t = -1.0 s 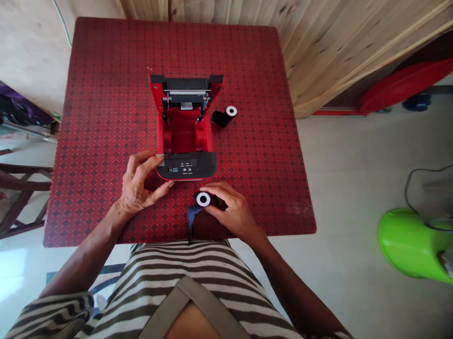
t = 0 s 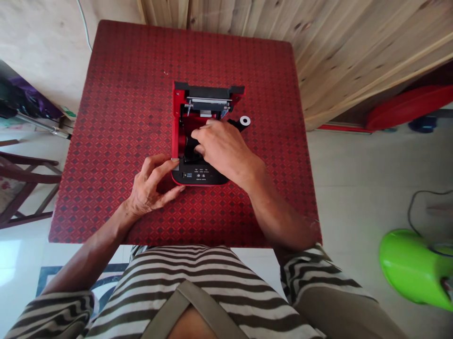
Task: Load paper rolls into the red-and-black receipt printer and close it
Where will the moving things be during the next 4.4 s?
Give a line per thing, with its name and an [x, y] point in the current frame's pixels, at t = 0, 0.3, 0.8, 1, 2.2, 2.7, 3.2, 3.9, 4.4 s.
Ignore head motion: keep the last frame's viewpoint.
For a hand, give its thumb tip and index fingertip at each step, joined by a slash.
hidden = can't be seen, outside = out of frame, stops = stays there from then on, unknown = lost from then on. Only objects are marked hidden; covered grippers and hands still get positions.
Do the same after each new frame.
red-and-black receipt printer: [202, 141] [202, 143] [202, 143] [202, 143] [200, 148] stops
left hand: [182, 187]/[177, 160] [182, 187]/[177, 161] [179, 184]/[171, 148] [191, 141]/[179, 85] [196, 192]/[203, 150] [188, 187]/[179, 157] [186, 186]/[177, 159] [181, 186]/[175, 163] [183, 187]/[173, 164]
right hand: [200, 141]/[194, 148] [200, 141]/[192, 146] [197, 165]/[188, 162] [200, 167]/[194, 161] [210, 171]/[207, 169] [231, 166]/[220, 159] [229, 164]/[213, 163] stops

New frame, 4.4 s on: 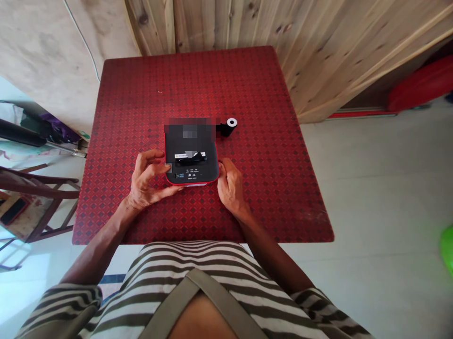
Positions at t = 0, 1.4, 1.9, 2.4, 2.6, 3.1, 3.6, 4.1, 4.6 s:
black paper roll with white core: [229, 126] [229, 126] [229, 126] [229, 126] [229, 126] [231, 126] [255, 164] [188, 149] [188, 153]
black paper roll with white core: hidden [189, 148] [189, 146] [225, 197] [219, 198] stops
right hand: [219, 163]/[208, 166] [189, 146]/[184, 146] [192, 147]/[185, 145] [223, 203]/[220, 191] [219, 207]/[214, 193] [223, 132]/[230, 118] [247, 181]/[228, 150] [197, 148]/[185, 148] [194, 142]/[185, 150]

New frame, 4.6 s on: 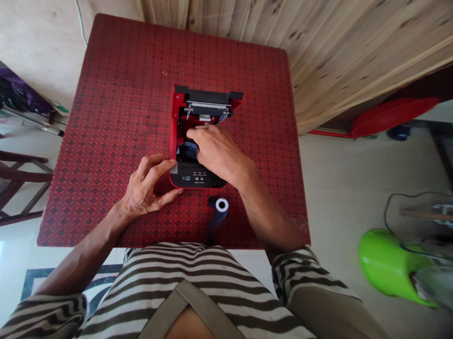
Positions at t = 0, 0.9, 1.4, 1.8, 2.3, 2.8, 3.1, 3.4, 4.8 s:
red-and-black receipt printer: [201, 144] [198, 145] [199, 148] [196, 151] [196, 152] [194, 153] [194, 154] [194, 153] [199, 144]
left hand: [182, 189]/[175, 160] [191, 140]/[182, 65] [194, 201]/[204, 139] [193, 203]/[203, 151] [193, 196]/[198, 153] [181, 189]/[175, 169] [180, 189]/[174, 167] [180, 188]/[171, 168] [180, 188]/[175, 165]
right hand: [201, 139]/[187, 146] [203, 163]/[195, 166] [210, 169]/[202, 170] [210, 169]/[202, 171] [226, 163]/[220, 155] [211, 164]/[210, 150] [208, 167]/[209, 151] [210, 168]/[211, 150] [195, 153]/[191, 149]

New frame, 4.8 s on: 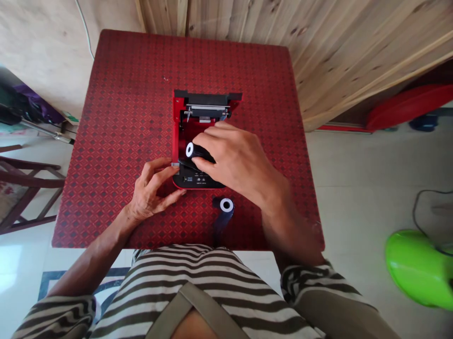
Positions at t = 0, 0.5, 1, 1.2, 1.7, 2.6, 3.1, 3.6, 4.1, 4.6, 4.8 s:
red-and-black receipt printer: [202, 146] [198, 147] [199, 146] [199, 145] [199, 145] [203, 147] [203, 146] [201, 151] [198, 153] stops
black paper roll with white core: [200, 153] [248, 127] [243, 129] stops
black paper roll with white core: [225, 205] [225, 205] [225, 205] [225, 205] [247, 174] [196, 152] [202, 150] stops
left hand: [184, 190]/[178, 167] [183, 188]/[177, 166] [184, 189]/[178, 167] [184, 189]/[178, 166] [184, 190]/[178, 166] [183, 191]/[178, 166] [179, 170]/[173, 136] [199, 155]/[205, 107] [194, 202]/[204, 154] [194, 198]/[196, 154] [185, 191]/[176, 165]
right hand: [197, 154]/[193, 151] [240, 128]/[247, 124] [248, 161]/[250, 154] [237, 208]/[229, 193] [237, 186]/[226, 169] [200, 147]/[188, 148] [200, 165]/[197, 168] [209, 172]/[201, 173] [210, 173]/[203, 172] [231, 163]/[228, 155] [225, 165]/[220, 157]

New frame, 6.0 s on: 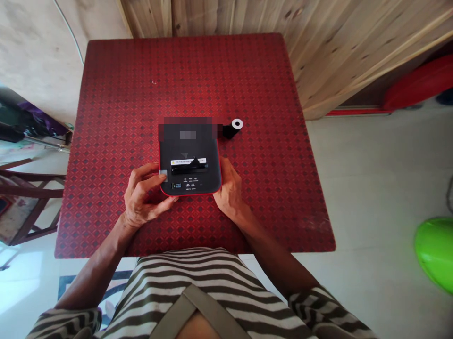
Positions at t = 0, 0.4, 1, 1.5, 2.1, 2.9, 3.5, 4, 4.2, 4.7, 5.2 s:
black paper roll with white core: [234, 127] [234, 127] [234, 127] [234, 127] [234, 127] [237, 126] [189, 155] [187, 153] [187, 153] [185, 158] [185, 158]
black paper roll with white core: [185, 157] [185, 157] [185, 152] [198, 159] [224, 193] stops
left hand: [177, 195]/[165, 176] [177, 195]/[164, 176] [176, 195]/[165, 176] [176, 196]/[165, 175] [176, 194]/[164, 174] [176, 194]/[165, 175] [176, 196]/[166, 175] [176, 197]/[166, 175] [176, 197]/[166, 175] [170, 200]/[159, 170] [183, 149]/[181, 98]
right hand: [211, 172]/[207, 161] [214, 170]/[208, 160] [185, 146]/[180, 149] [201, 163]/[193, 156] [221, 198]/[223, 189] [231, 129]/[234, 122] [193, 160]/[182, 151] [187, 156]/[185, 158] [188, 152]/[183, 156] [196, 180]/[177, 168] [199, 177]/[188, 178]

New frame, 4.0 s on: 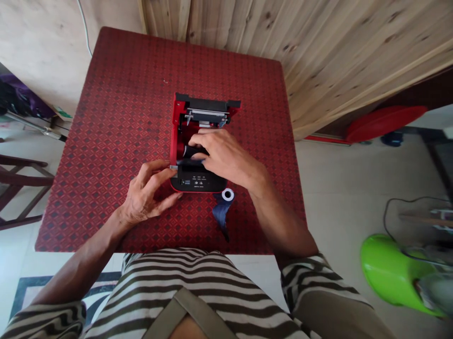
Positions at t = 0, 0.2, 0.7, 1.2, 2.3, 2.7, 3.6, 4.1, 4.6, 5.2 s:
red-and-black receipt printer: [200, 150] [201, 150] [201, 150] [200, 153] [196, 158] [194, 158] [193, 158] [194, 158] [194, 158] [198, 150]
left hand: [180, 193]/[177, 170] [180, 193]/[177, 170] [178, 194]/[173, 163] [202, 145]/[206, 97] [189, 197]/[189, 159] [183, 191]/[177, 169] stops
right hand: [194, 154]/[192, 156] [195, 151]/[189, 154] [206, 177]/[189, 164] [208, 175]/[197, 175] [238, 152]/[230, 150] [215, 164]/[211, 162] [215, 166]/[212, 166] [214, 164]/[211, 165] [216, 165]/[210, 162] [200, 154]/[195, 153]

